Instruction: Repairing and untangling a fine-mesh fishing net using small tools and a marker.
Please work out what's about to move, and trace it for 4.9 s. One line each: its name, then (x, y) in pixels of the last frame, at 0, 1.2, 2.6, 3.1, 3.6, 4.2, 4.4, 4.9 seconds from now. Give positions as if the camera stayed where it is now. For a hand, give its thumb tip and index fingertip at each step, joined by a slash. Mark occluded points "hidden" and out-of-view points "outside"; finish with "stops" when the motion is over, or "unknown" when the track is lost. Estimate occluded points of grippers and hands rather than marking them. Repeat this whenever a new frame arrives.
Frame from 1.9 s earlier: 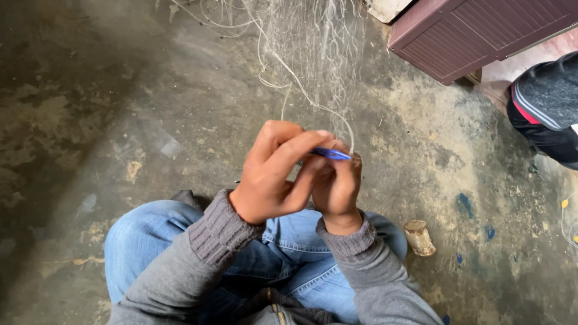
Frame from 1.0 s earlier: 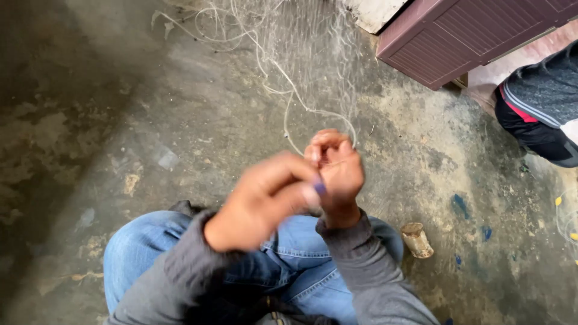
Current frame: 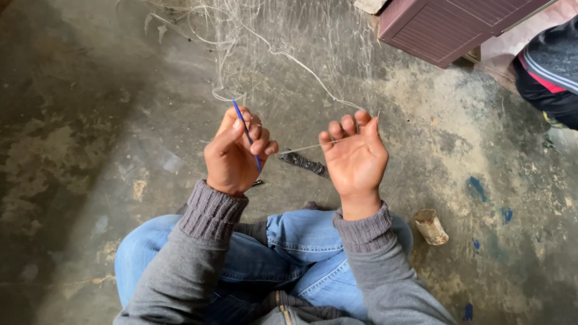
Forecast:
blue netting needle: (247, 134) (339, 180) (377, 170) (339, 179) (349, 198) (294, 159) (316, 142) (438, 256)
fine-mesh fishing net with white cord: (298, 59) (335, 76) (362, 82) (342, 70) (293, 69) (290, 159) (304, 151) (339, 58)
left hand: (241, 121)/(246, 116) (325, 185)/(324, 176) (369, 170)/(371, 163) (332, 177)/(335, 179) (339, 202)/(356, 192) (353, 54)/(306, 114) (401, 30)/(346, 96) (435, 258)/(421, 270)
right hand: (377, 121)/(360, 114) (369, 180)/(348, 178) (382, 160)/(382, 172) (373, 168)/(369, 182) (340, 182)/(335, 198) (312, 203)/(303, 235) (317, 214)/(309, 233) (388, 185)/(377, 191)

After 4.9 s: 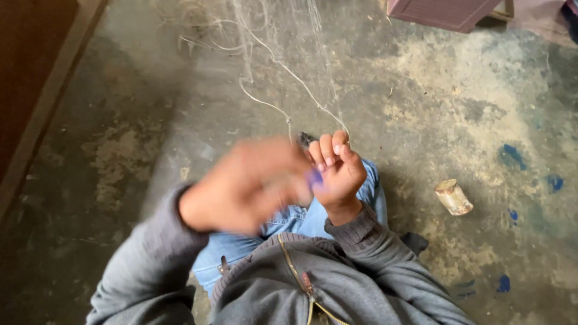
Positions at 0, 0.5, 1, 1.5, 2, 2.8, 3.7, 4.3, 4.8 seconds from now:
blue netting needle: (314, 179) (288, 78) (284, 68) (306, 239) (321, 223) (312, 160) (325, 216) (284, 159) (347, 250)
fine-mesh fishing net with white cord: (289, 59) (324, 77) (319, 91) (304, 94) (303, 96) (294, 82) (299, 77) (287, 74) (287, 69)
left hand: (307, 178)/(309, 189) (289, 64)/(298, 63) (276, 38)/(271, 52) (301, 237)/(316, 232) (303, 221)/(321, 213) (303, 162)/(305, 157) (330, 232)/(336, 235) (288, 169)/(289, 158) (326, 240)/(344, 230)
right hand: (340, 150)/(339, 157) (353, 147)/(346, 155) (351, 158)/(347, 164) (340, 163)/(343, 166) (363, 168)/(346, 171) (368, 173)/(343, 178) (343, 166)/(337, 167) (313, 163)/(328, 163) (337, 154)/(329, 160)

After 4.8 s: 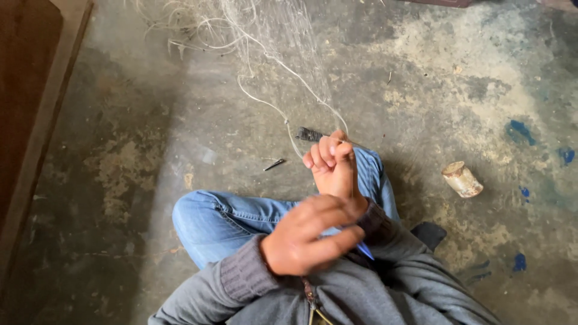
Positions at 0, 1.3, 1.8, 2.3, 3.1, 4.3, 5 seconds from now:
blue netting needle: (361, 246) (332, 209) (247, 160) (279, 178) (264, 172) (295, 147) (319, 143)
fine-mesh fishing net with white cord: (284, 61) (285, 73) (291, 67) (278, 56) (260, 42) (274, 48) (278, 55)
left hand: (339, 238)/(356, 227) (336, 219)/(342, 221) (250, 175)/(258, 164) (281, 179)/(282, 172) (267, 174)/(268, 171) (285, 136)/(282, 134) (307, 145)/(316, 130)
right hand: (343, 147)/(335, 153) (344, 149)/(336, 157) (353, 134)/(343, 146) (353, 122)/(344, 131) (320, 124)/(309, 118) (343, 162)/(345, 138) (337, 167)/(333, 155)

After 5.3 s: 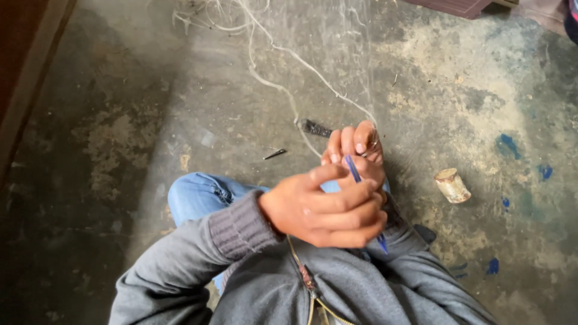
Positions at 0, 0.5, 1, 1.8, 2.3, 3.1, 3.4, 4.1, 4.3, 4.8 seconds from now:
blue netting needle: (362, 191) (321, 182) (292, 167) (329, 129) (327, 139) (279, 174) (309, 186) (297, 219) (329, 240) (338, 226)
fine-mesh fishing net with white cord: (312, 59) (316, 60) (325, 34) (325, 51) (319, 61) (327, 62) (320, 68) (317, 69) (315, 70) (309, 69)
left hand: (368, 218)/(384, 217) (323, 190)/(324, 167) (286, 169)/(296, 168) (313, 134)/(314, 121) (318, 136)/(319, 134) (278, 182)/(284, 180) (306, 194)/(314, 181) (319, 208)/(336, 206) (327, 225)/(336, 223) (327, 222)/(332, 211)
right hand: (344, 154)/(359, 148) (373, 142)/(359, 144) (386, 147)/(368, 146) (383, 174)/(365, 148) (397, 162)/(367, 146) (358, 139)/(360, 139) (359, 144)/(358, 140) (343, 146)/(356, 142) (345, 146)/(356, 142) (340, 151)/(353, 145)

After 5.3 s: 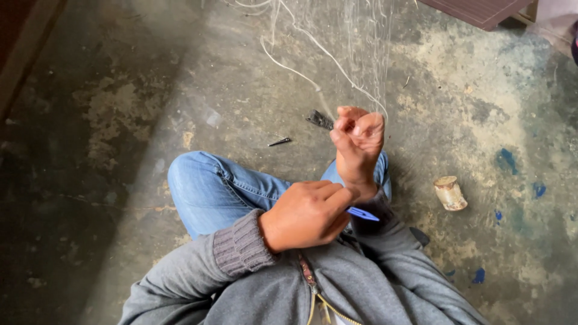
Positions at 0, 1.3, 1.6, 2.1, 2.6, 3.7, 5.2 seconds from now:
blue netting needle: (360, 213) (341, 131) (234, 110) (293, 207) (334, 124) (279, 204) (335, 123)
fine-mesh fishing net with white cord: (334, 52) (333, 40) (335, 43) (346, 47) (351, 45) (345, 59) (346, 41)
left hand: (349, 212)/(346, 205) (334, 133)/(339, 124) (230, 123)/(240, 118) (302, 206)/(313, 192) (320, 132)/(324, 126) (296, 204)/(294, 199) (320, 121)/(333, 120)
right hand: (334, 132)/(359, 137) (348, 115)/(360, 131) (350, 126)/(360, 128) (338, 134)/(366, 138) (377, 143)/(375, 136) (379, 129)/(365, 137) (356, 100)/(363, 111)

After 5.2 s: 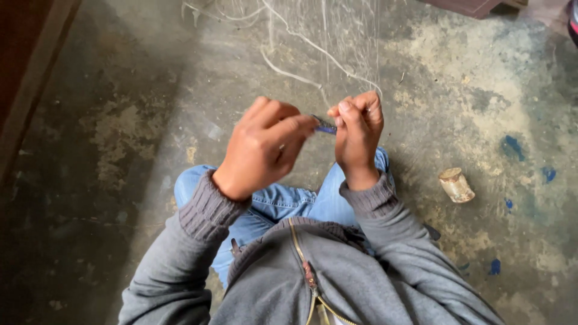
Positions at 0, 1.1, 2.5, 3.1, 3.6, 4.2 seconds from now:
blue netting needle: (323, 129) (316, 243) (195, 181) (289, 212) (293, 199) (272, 204)
fine-mesh fishing net with white cord: (330, 47) (326, 48) (329, 51) (351, 62) (338, 42) (327, 33)
left hand: (308, 129)/(320, 127) (312, 232)/(314, 236) (209, 173)/(210, 169) (283, 210)/(296, 208) (297, 208)/(296, 201) (267, 209)/(279, 203)
right hand: (345, 103)/(353, 113) (312, 111)/(341, 130) (353, 126)/(355, 133) (368, 139)/(376, 135) (370, 128)/(368, 126) (365, 129)/(358, 129)

